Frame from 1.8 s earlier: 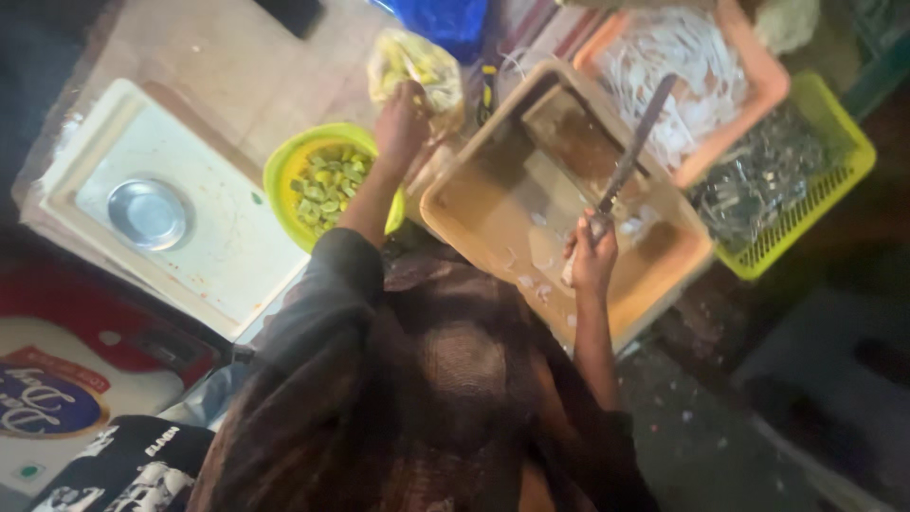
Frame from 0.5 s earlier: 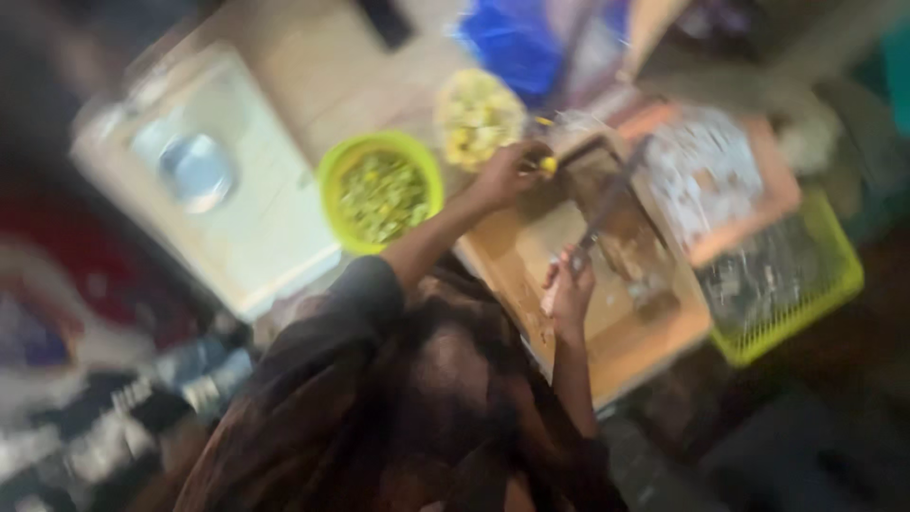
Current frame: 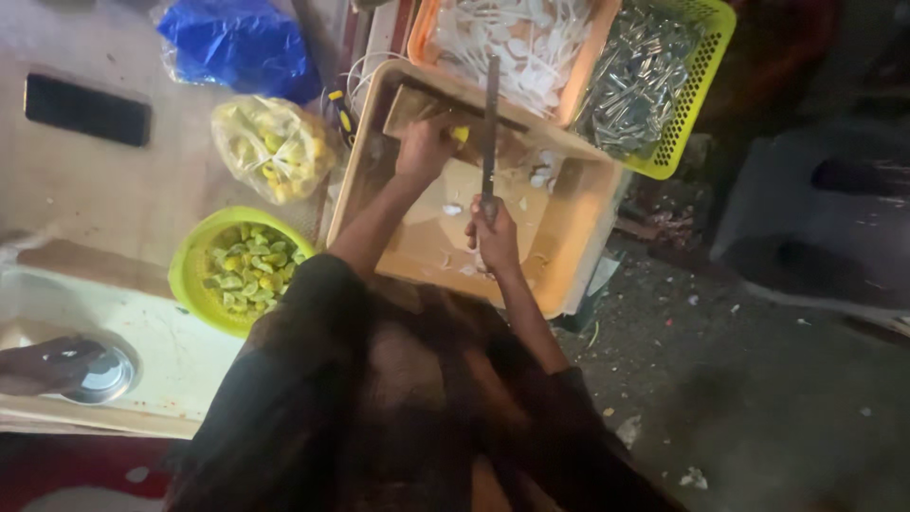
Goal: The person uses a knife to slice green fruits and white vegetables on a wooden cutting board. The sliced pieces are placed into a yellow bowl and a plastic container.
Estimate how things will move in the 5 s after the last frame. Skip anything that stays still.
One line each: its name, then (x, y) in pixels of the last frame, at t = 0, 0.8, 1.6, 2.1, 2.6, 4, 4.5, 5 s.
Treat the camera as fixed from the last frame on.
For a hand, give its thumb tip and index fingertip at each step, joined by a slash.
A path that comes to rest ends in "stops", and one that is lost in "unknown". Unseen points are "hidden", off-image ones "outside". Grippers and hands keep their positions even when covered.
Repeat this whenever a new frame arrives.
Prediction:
long kitchen knife: (491, 149) (483, 156) (477, 137) (476, 135) (542, 135) (496, 143) (523, 149) (495, 140)
yellow-green lime: (459, 135) (482, 146) (470, 139) (470, 141) (505, 133) (497, 151) hidden hidden
left hand: (455, 142)/(461, 122) (467, 144)/(466, 135) (460, 139)/(462, 128) (458, 134)/(460, 126) (403, 188)/(398, 166) (486, 138)/(488, 131) (434, 186)/(436, 169) (271, 172)/(271, 150)
right hand: (474, 203)/(474, 201) (472, 201)/(478, 199) (466, 189)/(469, 194) (465, 185)/(466, 185) (507, 194)/(509, 187) (477, 195)/(484, 196) (491, 211)/(495, 208) (474, 201)/(478, 194)

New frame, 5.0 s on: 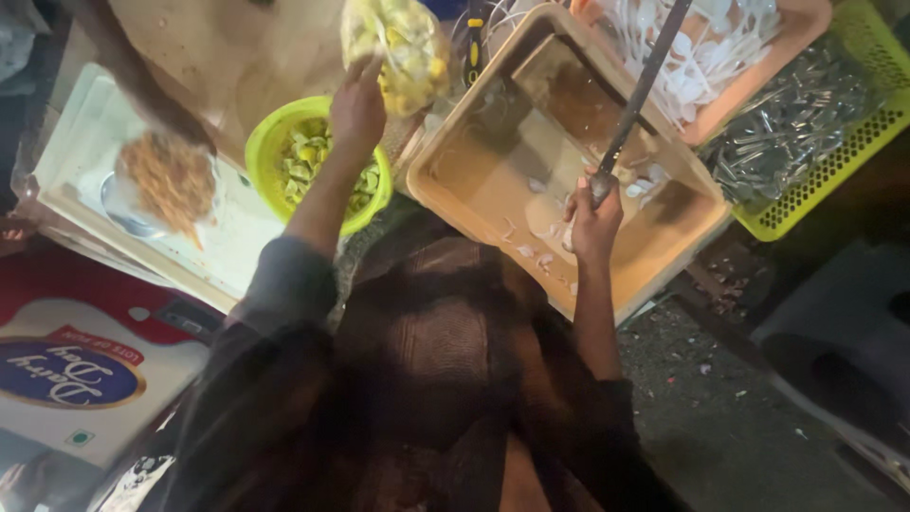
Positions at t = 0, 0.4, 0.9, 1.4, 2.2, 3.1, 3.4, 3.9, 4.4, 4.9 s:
long kitchen knife: (627, 122) (635, 122) (636, 128) (621, 120) (614, 103) (604, 102) (624, 115) (640, 139) (635, 133) (620, 119)
yellow-green lime: hidden (387, 56) (605, 114) (607, 112) (602, 116) (587, 113) (563, 115) (614, 105) stops
left hand: (375, 92)/(382, 68) (394, 61)/(393, 40) (600, 119)/(612, 95) (595, 116)/(599, 101) (585, 106)/(594, 89) (573, 109)/(591, 95) (552, 119)/(572, 104) (496, 175)/(505, 155) (480, 202)/(481, 194) (450, 144)/(444, 127)
right hand: (581, 182)/(586, 175) (584, 190)/(590, 181) (590, 182)/(591, 179) (586, 176)/(584, 179) (577, 159)/(579, 166) (566, 159)/(564, 163) (581, 171)/(578, 170) (593, 185)/(595, 180) (584, 191)/(585, 187) (579, 172)/(582, 169)

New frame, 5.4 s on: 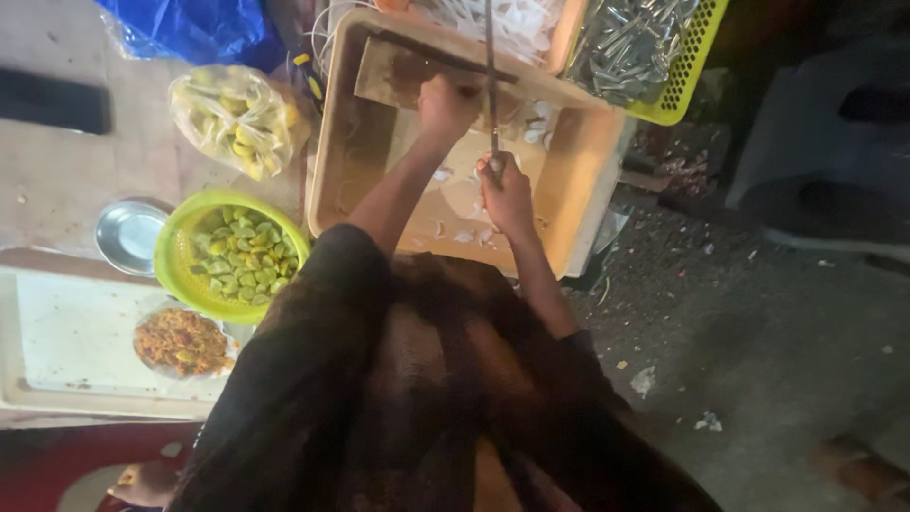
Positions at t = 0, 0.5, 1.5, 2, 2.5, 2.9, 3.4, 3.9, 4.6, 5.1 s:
long kitchen knife: (492, 100) (485, 111) (486, 94) (484, 72) (568, 125) (540, 102) (496, 100) (492, 113) (491, 113) (480, 120)
yellow-green lime: (479, 97) (476, 99) (281, 218) hidden hidden hidden hidden hidden hidden hidden
peeled onion: hidden hidden hidden hidden hidden (469, 94) (492, 111) (494, 123) stops
left hand: (478, 89)/(479, 78) (477, 95)/(477, 81) (301, 224)/(289, 199) (277, 4)/outside unknown
right hand: (480, 162)/(486, 160) (473, 163)/(482, 164) (464, 169)/(466, 161) (459, 157)/(463, 148) (517, 187)/(523, 177) (507, 169)/(509, 162) (491, 172)/(497, 167) (480, 169)/(492, 167) (480, 170)/(488, 169) (477, 182)/(485, 185)

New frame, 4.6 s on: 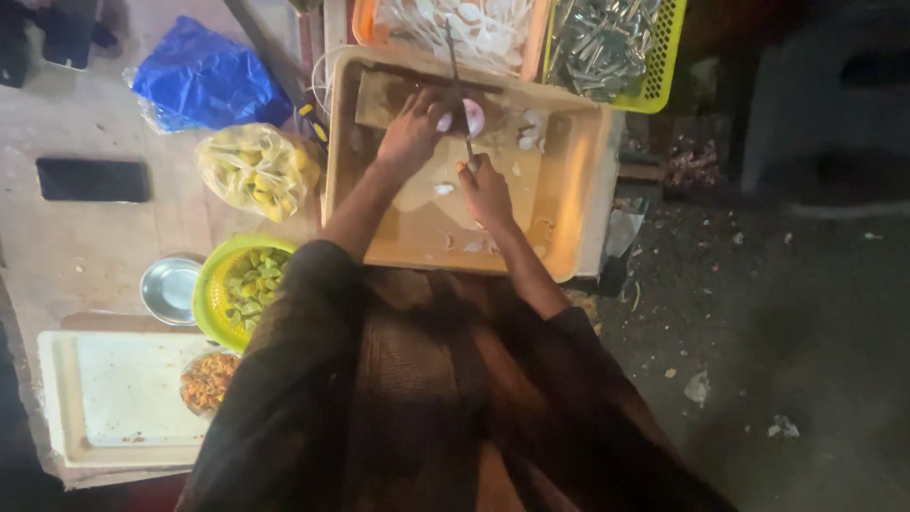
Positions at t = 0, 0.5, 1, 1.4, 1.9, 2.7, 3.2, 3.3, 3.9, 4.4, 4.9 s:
long kitchen knife: (462, 111) (452, 119) (462, 129) (449, 89) (445, 82) (441, 84) (444, 103) (444, 86) (439, 101) (436, 91) (430, 87)
peeled onion: (464, 118) (463, 117) (475, 115) (454, 104) (450, 101) (446, 106) (449, 121) (451, 112) (444, 113) stops
left hand: (437, 136)/(449, 106) (436, 124)/(455, 115) (443, 130)/(458, 123) (444, 134)/(454, 127) (438, 130)/(448, 122) (432, 128)/(450, 116) (436, 127)/(458, 109) (438, 127)/(453, 114) (427, 125)/(437, 119) (426, 128)/(433, 120) (422, 127)/(429, 120)
right hand: (458, 168)/(469, 167) (456, 179)/(467, 183) (452, 165)/(461, 163) (451, 162)/(463, 164) (448, 162)/(456, 166) (445, 166)/(456, 170) (444, 164)/(449, 166) (442, 164)/(449, 170) (435, 164)/(443, 168) (435, 161)/(439, 163) (430, 157)/(441, 160)

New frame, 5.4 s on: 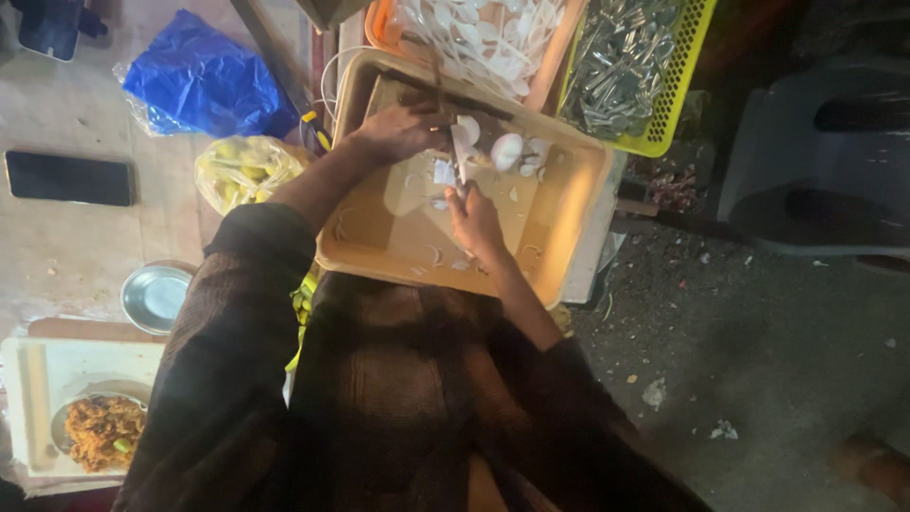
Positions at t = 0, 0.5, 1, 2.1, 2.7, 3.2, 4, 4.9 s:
long kitchen knife: (451, 137) (444, 129) (437, 105) (443, 115) (535, 141) (562, 153) (562, 163) (522, 152)
peeled onion: (448, 138) (449, 133) (447, 132) (445, 135) (502, 147) stops
small wooden cutting board: (442, 125) (442, 125) (442, 125) (442, 125) (442, 125) (442, 125) (441, 148) (471, 139)
left hand: (432, 145)/(447, 139) (425, 140)/(442, 138) (435, 141)/(443, 132) (429, 135)/(441, 131) (448, 144)/(461, 125) (449, 167)/(457, 135) (481, 181)/(465, 120) (478, 151)/(503, 150)
right hand: (444, 180)/(454, 184) (435, 186)/(443, 189) (431, 180)/(437, 184) (436, 178)/(432, 184) (510, 216)/(508, 209) (527, 225)/(527, 216) (527, 222)/(529, 216) (506, 213)/(512, 206)

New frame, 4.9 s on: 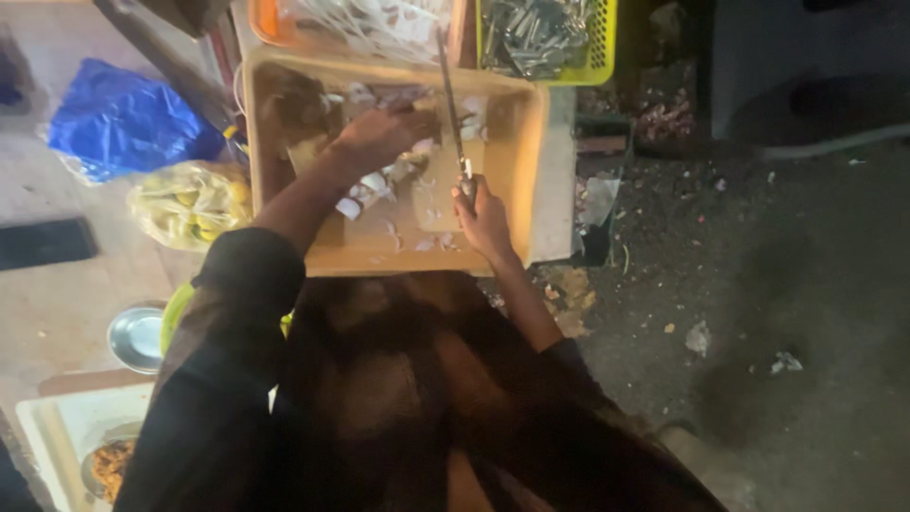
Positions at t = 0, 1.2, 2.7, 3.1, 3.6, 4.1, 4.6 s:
long kitchen knife: (454, 125) (425, 133) (420, 81) (414, 113) (409, 89) (415, 120) (407, 99)
peeled onion: (424, 131) (410, 138) (406, 113) (392, 123) (393, 110) (392, 129) (386, 119)
left hand: (408, 135)/(434, 127) (399, 140)/(420, 127) (410, 132)/(422, 126) (406, 118)/(405, 112) stops
right hand: (452, 192)/(458, 183) (423, 179)/(435, 173) (416, 161)/(432, 158) (419, 177)/(430, 173) (414, 168)/(430, 162) stops

